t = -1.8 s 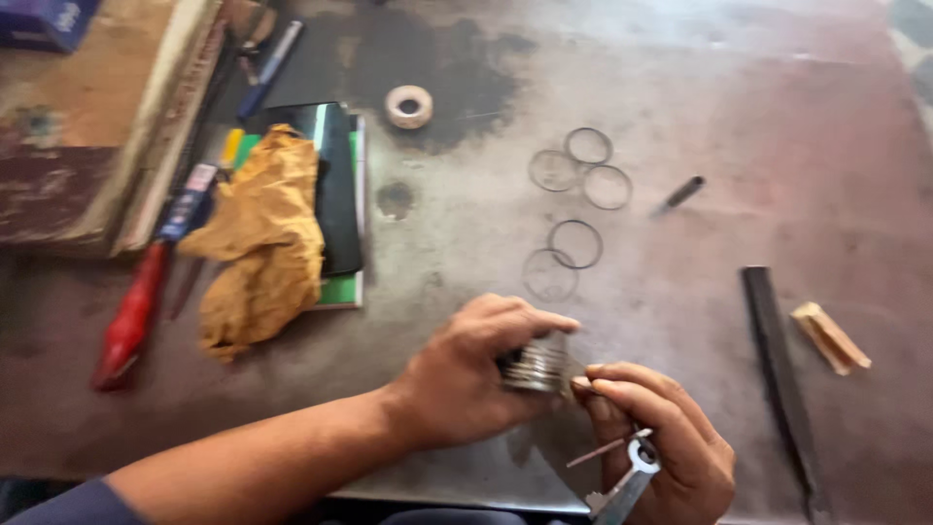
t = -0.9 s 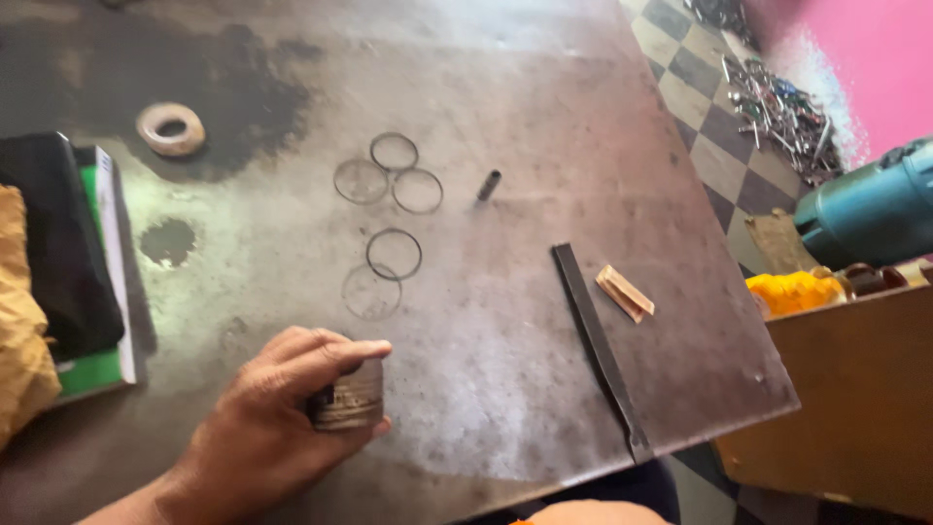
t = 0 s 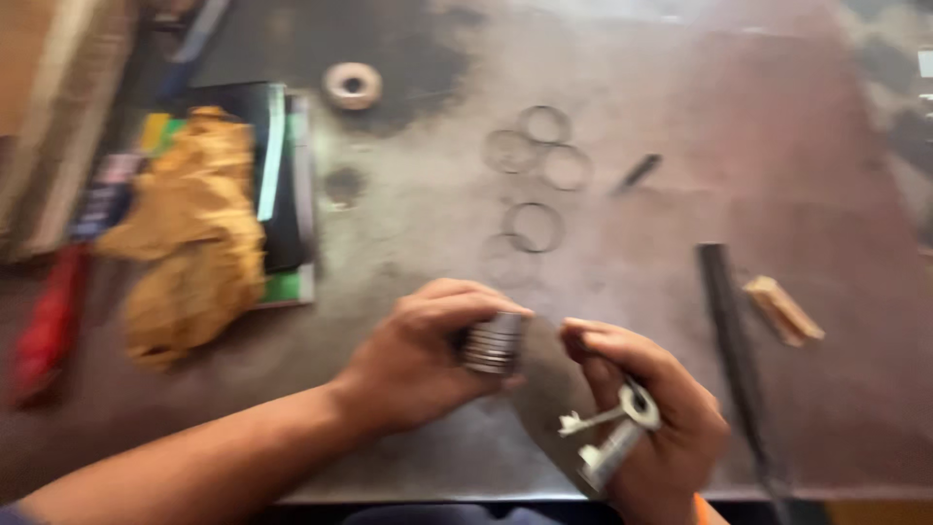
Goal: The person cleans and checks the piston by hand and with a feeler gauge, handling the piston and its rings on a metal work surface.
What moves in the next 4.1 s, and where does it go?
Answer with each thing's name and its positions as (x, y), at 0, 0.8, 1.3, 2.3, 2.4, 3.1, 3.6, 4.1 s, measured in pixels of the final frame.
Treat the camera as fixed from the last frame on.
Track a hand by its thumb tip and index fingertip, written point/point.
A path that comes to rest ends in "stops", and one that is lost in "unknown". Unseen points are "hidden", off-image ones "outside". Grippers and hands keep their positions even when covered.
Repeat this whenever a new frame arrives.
metal piston: (494, 343) (443, 370) (442, 370) (441, 370) (443, 370) (434, 371) (443, 369) (446, 375)
bunch of keys with flat metal blades: (612, 426) (515, 439) (511, 438) (497, 437) (501, 436) (497, 437) (509, 439) (516, 449)
left hand: (514, 382)/(521, 317) (465, 415)/(477, 353) (465, 416)/(476, 354) (464, 405)/(477, 350) (455, 393)/(473, 332) (452, 386)/(461, 347) (454, 403)/(464, 338) (463, 419)/(477, 338)
right hand: (585, 359)/(586, 340) (488, 392)/(492, 369) (479, 398)/(487, 372) (464, 408)/(476, 373) (471, 406)/(479, 375) (461, 406)/(473, 372) (474, 398)/(486, 374) (492, 387)/(501, 373)

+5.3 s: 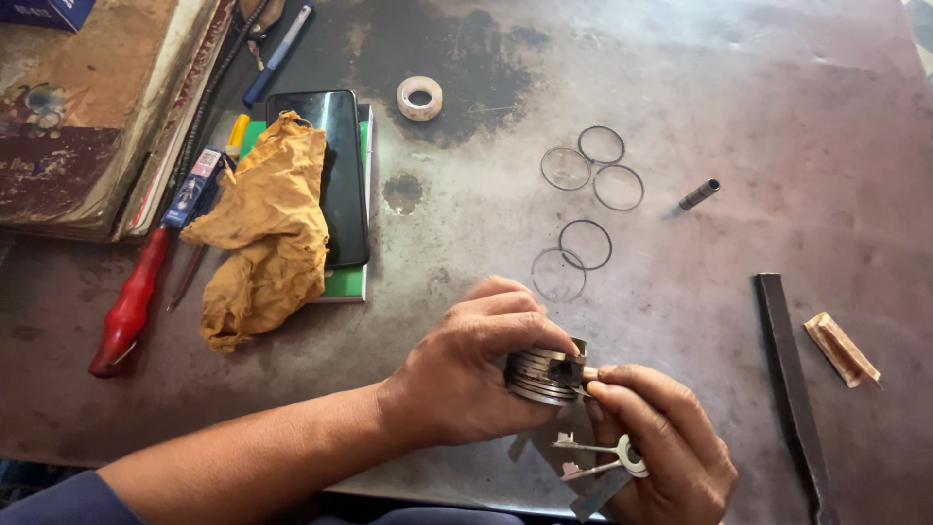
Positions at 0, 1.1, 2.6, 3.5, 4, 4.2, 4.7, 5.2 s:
bunch of keys with flat metal blades: (608, 459) (594, 455) (584, 458) (573, 459) (596, 461) (595, 462) (588, 462) (600, 460)
left hand: (560, 401)/(567, 360) (551, 393)/(573, 345) (551, 393)/(576, 330) (548, 404)/(594, 342) (565, 412)/(586, 321) (563, 413)/(589, 327) (555, 412)/(587, 329) (563, 409)/(577, 341)

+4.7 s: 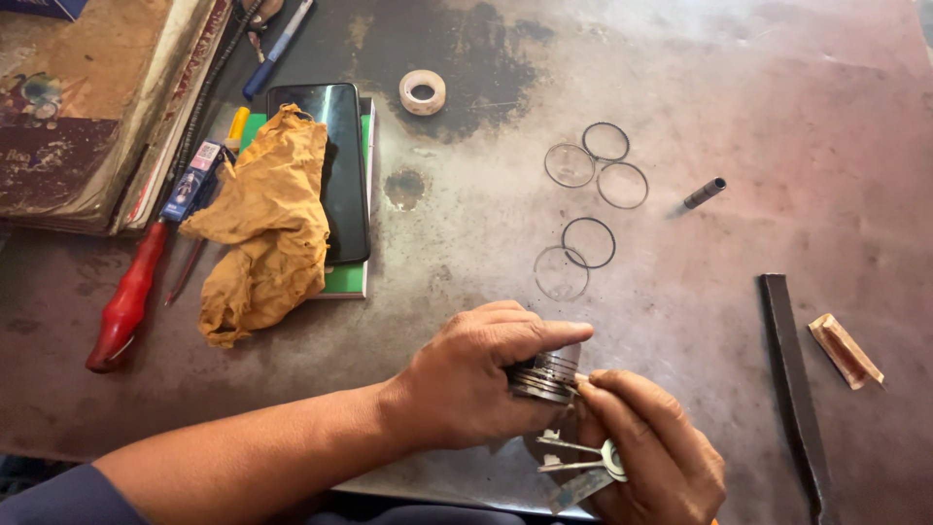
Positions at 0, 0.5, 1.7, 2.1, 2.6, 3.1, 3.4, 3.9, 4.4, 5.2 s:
bunch of keys with flat metal blades: (589, 462) (601, 460) (592, 459) (579, 461) (591, 459) (589, 464) (591, 459) (607, 454) (586, 449) (582, 447)
left hand: (556, 411)/(589, 328) (565, 409)/(579, 340) (564, 399)/(572, 349) (556, 402)/(570, 359) (557, 405)/(574, 358) (562, 407)/(571, 357) (557, 408)/(585, 349) (557, 411)/(577, 359) (548, 409)/(582, 362) (543, 393)/(580, 279)
right hand: (571, 394)/(592, 379) (585, 389)/(600, 380) (575, 394)/(588, 379) (570, 396)/(581, 382) (575, 393)/(588, 378) (573, 395)/(586, 380) (572, 397)/(587, 378) (582, 399)/(592, 379) (563, 416)/(583, 380) (566, 410)/(582, 378)

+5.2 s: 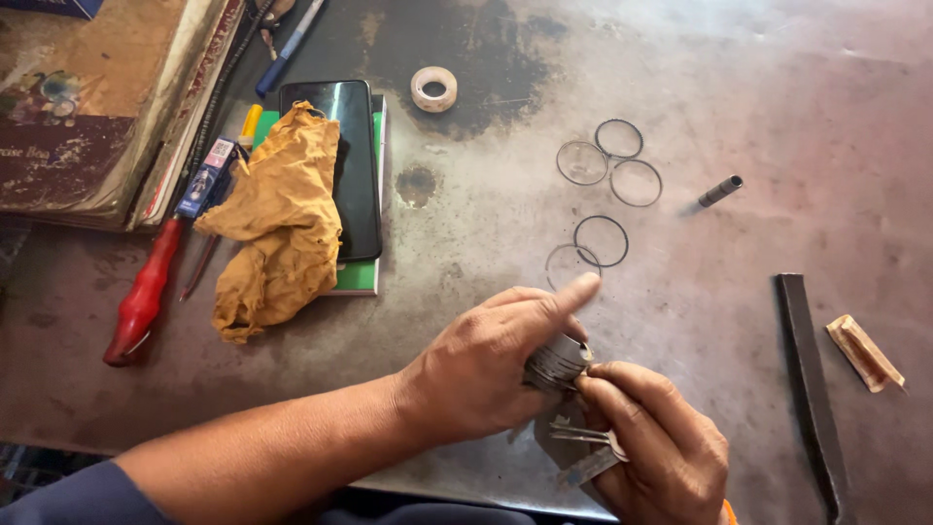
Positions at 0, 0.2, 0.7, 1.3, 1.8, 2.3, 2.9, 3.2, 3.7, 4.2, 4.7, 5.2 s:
bunch of keys with flat metal blades: (592, 446) (606, 447) (598, 443) (600, 443) (608, 442) (634, 434) (630, 434) (619, 444) (631, 425) (634, 423) (626, 415) (621, 434)
left hand: (553, 391)/(592, 278) (565, 401)/(582, 336) (561, 390)/(601, 300) (564, 401)/(575, 337) (565, 405)/(586, 337) (558, 386)/(589, 327) (561, 379)/(600, 338) (550, 383)/(592, 352) (553, 372)/(587, 352) (556, 371)/(587, 362) (555, 369)/(581, 359) (550, 369)/(580, 357)
right hand: (576, 409)/(593, 378) (583, 401)/(601, 376) (578, 408)/(591, 376) (576, 407)/(592, 376) (583, 401)/(599, 373) (608, 380)/(627, 358) (604, 376)/(620, 359) (593, 393)/(603, 376) (600, 390)/(617, 366) (604, 399)/(619, 368) (599, 400)/(606, 376) (593, 412)/(601, 368)

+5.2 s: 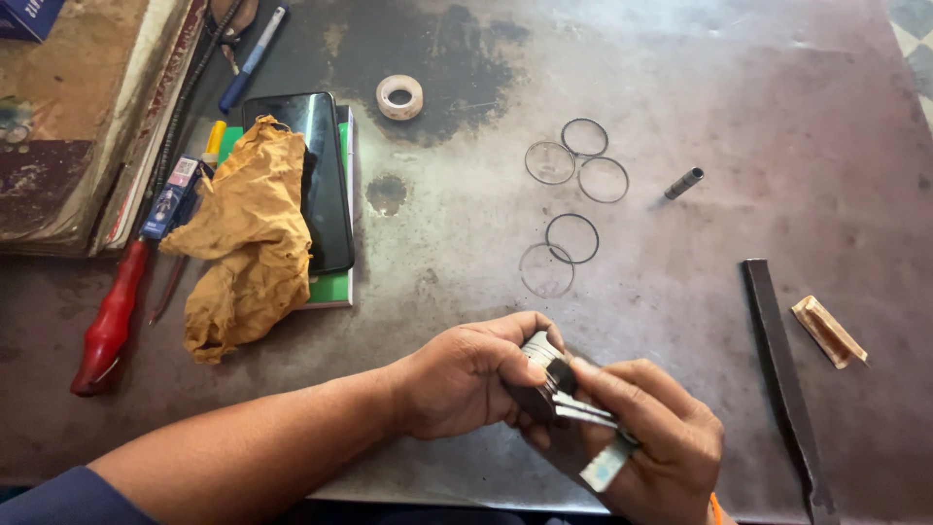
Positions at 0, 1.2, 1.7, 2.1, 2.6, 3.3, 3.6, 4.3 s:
bunch of keys with flat metal blades: (599, 426) (587, 416) (579, 411) (577, 411) (579, 435) (581, 446) (580, 443) (621, 446)
right hand: (571, 406)/(576, 362) (554, 408)/(583, 357) (552, 413)/(582, 354) (545, 416)/(579, 354) (550, 421)/(581, 365) (551, 425)/(577, 370) (557, 430)/(576, 373) (601, 433)/(615, 386)

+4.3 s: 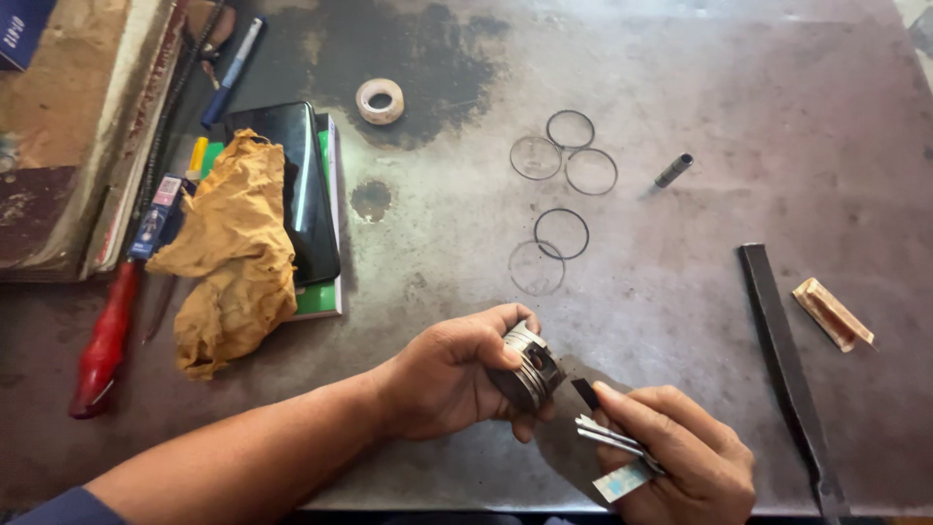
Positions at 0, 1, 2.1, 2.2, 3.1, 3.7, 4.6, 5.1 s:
metal piston: (526, 367) (528, 369) (530, 370) (531, 370) (526, 336) (473, 270) (518, 306) (505, 363)
bunch of keys with flat metal blades: (617, 445) (584, 448) (587, 449) (586, 447) (676, 429) (674, 385) (637, 308) (624, 311)
left hand: (507, 353)/(539, 338) (515, 366)/(538, 340) (516, 370)/(539, 341) (515, 370)/(539, 341) (532, 380)/(538, 345) (496, 310)/(475, 293) (558, 361)/(516, 270) (507, 314)/(535, 327)
right hand: (596, 431)/(608, 384) (563, 429)/(579, 377) (565, 432)/(586, 384) (563, 434)/(583, 385) (640, 394)/(668, 368) (650, 369)/(670, 342) (623, 306)/(607, 286) (615, 316)/(612, 298)

